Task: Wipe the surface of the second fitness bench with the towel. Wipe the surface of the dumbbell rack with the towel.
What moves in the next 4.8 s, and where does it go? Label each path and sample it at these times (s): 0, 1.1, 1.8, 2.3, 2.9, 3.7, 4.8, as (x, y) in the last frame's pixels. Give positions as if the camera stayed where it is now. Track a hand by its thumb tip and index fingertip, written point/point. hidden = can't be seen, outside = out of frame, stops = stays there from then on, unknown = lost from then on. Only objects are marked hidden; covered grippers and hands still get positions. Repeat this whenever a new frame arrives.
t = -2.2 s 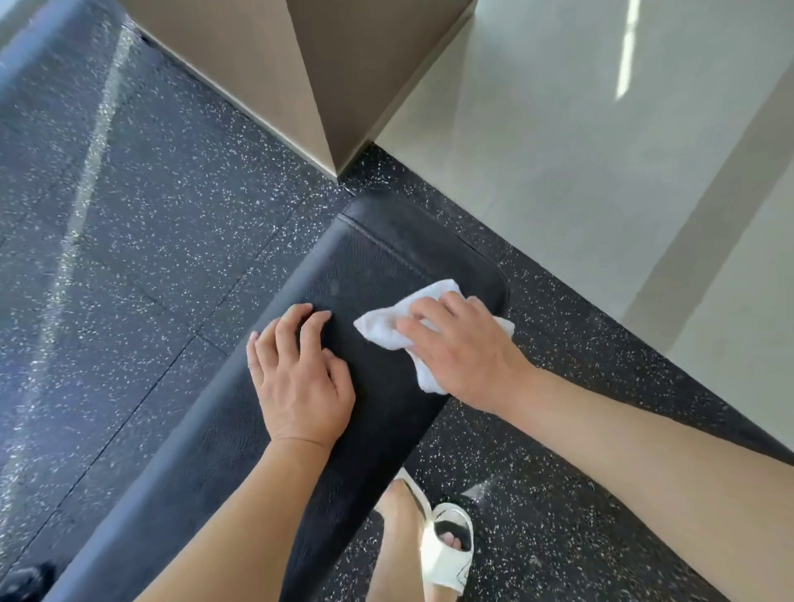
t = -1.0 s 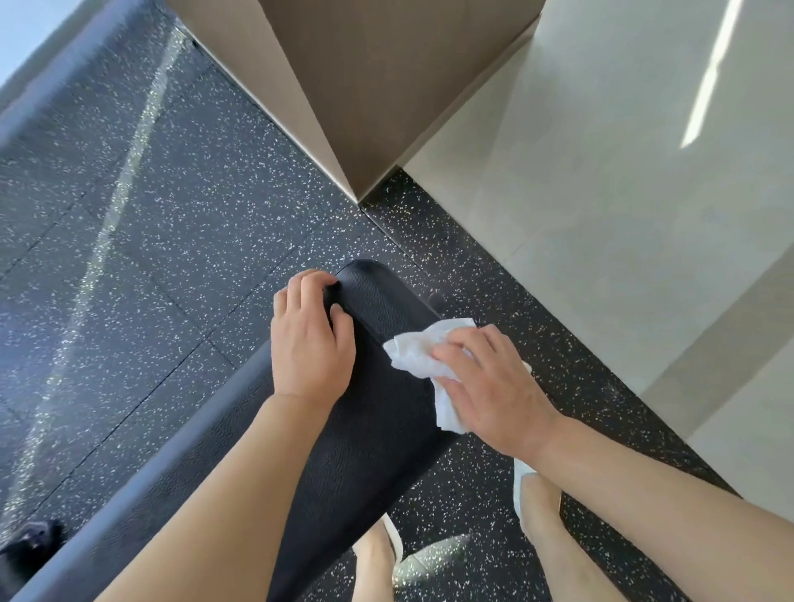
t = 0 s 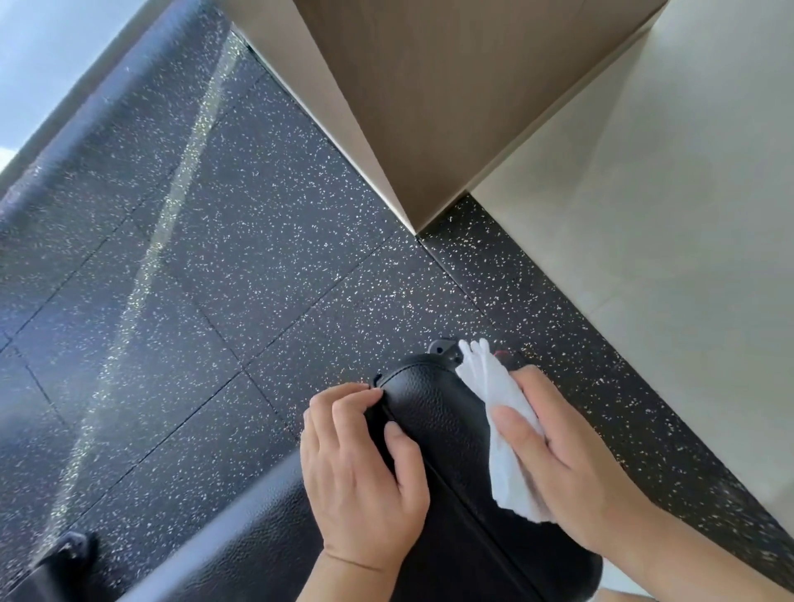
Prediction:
white towel: (504, 432) (487, 402) (583, 488) (575, 542) (471, 404) (498, 445) hidden
left hand: (387, 423)/(376, 396) (409, 420)/(375, 386) (413, 420)/(376, 384) (409, 416)/(374, 383) (393, 416)/(375, 386) (412, 424)/(386, 410) unknown
right hand: (498, 411)/(499, 427) (481, 379)/(499, 401) (593, 468)/(580, 480) (595, 542)/(585, 526) (477, 403)/(482, 382) (515, 439)/(523, 417) unknown

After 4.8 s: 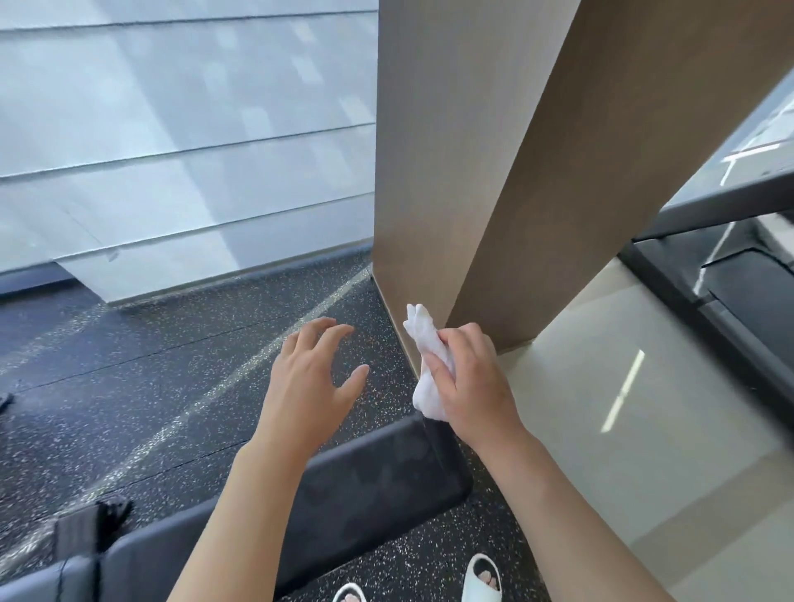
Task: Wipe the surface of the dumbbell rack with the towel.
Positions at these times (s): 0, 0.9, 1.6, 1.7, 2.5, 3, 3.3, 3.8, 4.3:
white towel: (431, 360) (441, 274) (220, 417) (106, 535) hidden hidden hidden hidden hidden
left hand: (364, 367)/(351, 330) (337, 318)/(311, 277) outside outside unknown
right hand: (430, 353)/(433, 345) (441, 261)/(441, 252) (215, 406)/(212, 376) (97, 531)/(100, 486) unknown

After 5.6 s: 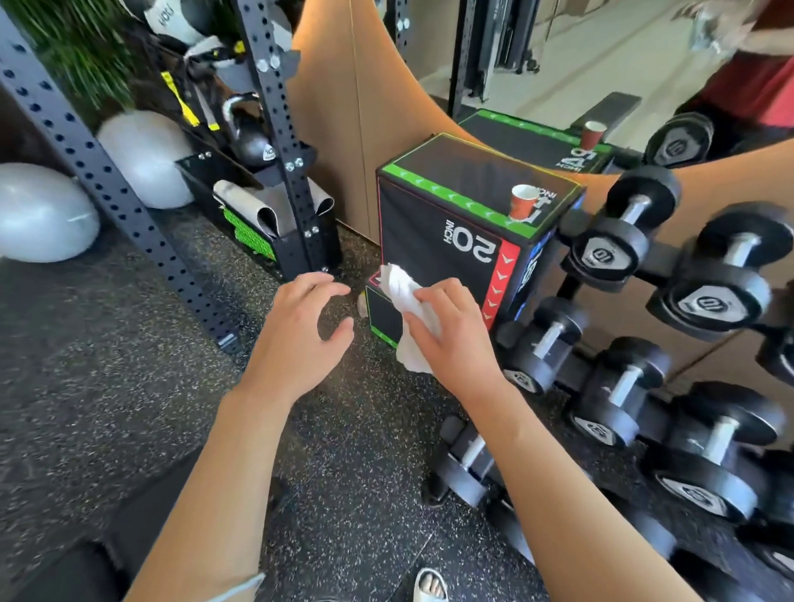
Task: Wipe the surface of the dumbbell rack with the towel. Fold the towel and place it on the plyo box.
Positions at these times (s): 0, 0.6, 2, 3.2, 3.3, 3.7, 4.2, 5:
white towel: (411, 315) (398, 222) (447, 151) (447, 170) (447, 173) (452, 174) stops
left hand: (347, 319)/(348, 292) (332, 211)/(330, 185) (409, 137)/(411, 127) (434, 168)/(439, 165) (434, 173)/(438, 171) (436, 177)/(435, 171) (440, 182)/(445, 177) (435, 187)/(441, 181)
right hand: (411, 313)/(417, 299) (397, 218)/(405, 209) (447, 148)/(452, 145) (450, 176)/(458, 176) (452, 178)/(458, 179) (465, 178)/(469, 176) (464, 181)/(473, 184) (471, 170)/(474, 168)

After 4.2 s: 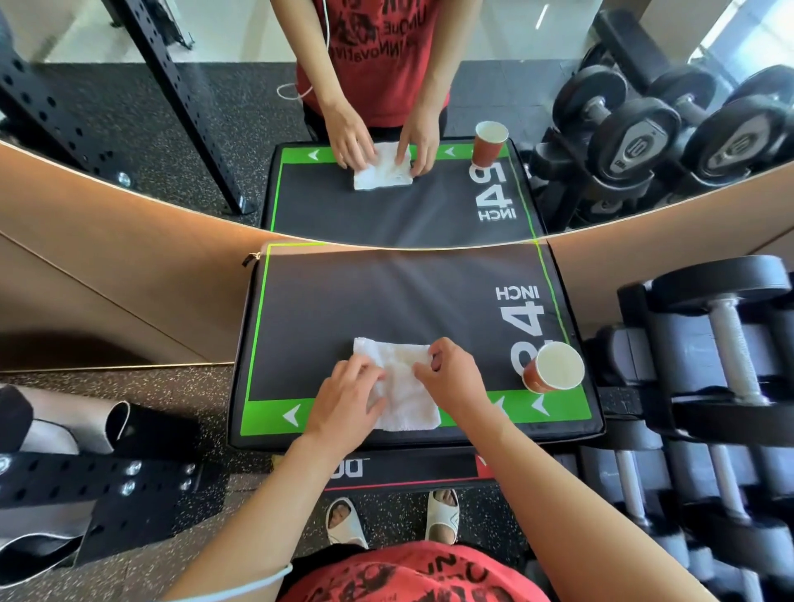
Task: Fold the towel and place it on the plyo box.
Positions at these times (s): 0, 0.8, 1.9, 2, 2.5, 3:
white towel: (397, 384) (394, 380) (370, 361) (358, 352) (308, 306) (295, 287)
left hand: (382, 399)/(380, 378) (379, 413)/(380, 392) (361, 396)/(362, 358) (347, 384)/(350, 348) (293, 334)/(300, 301) (282, 316)/(291, 286)
right hand: (418, 367)/(430, 358) (417, 342)/(413, 329) (389, 383)/(383, 349) (375, 374)/(371, 341) (322, 327)/(322, 296) (309, 309)/(309, 280)

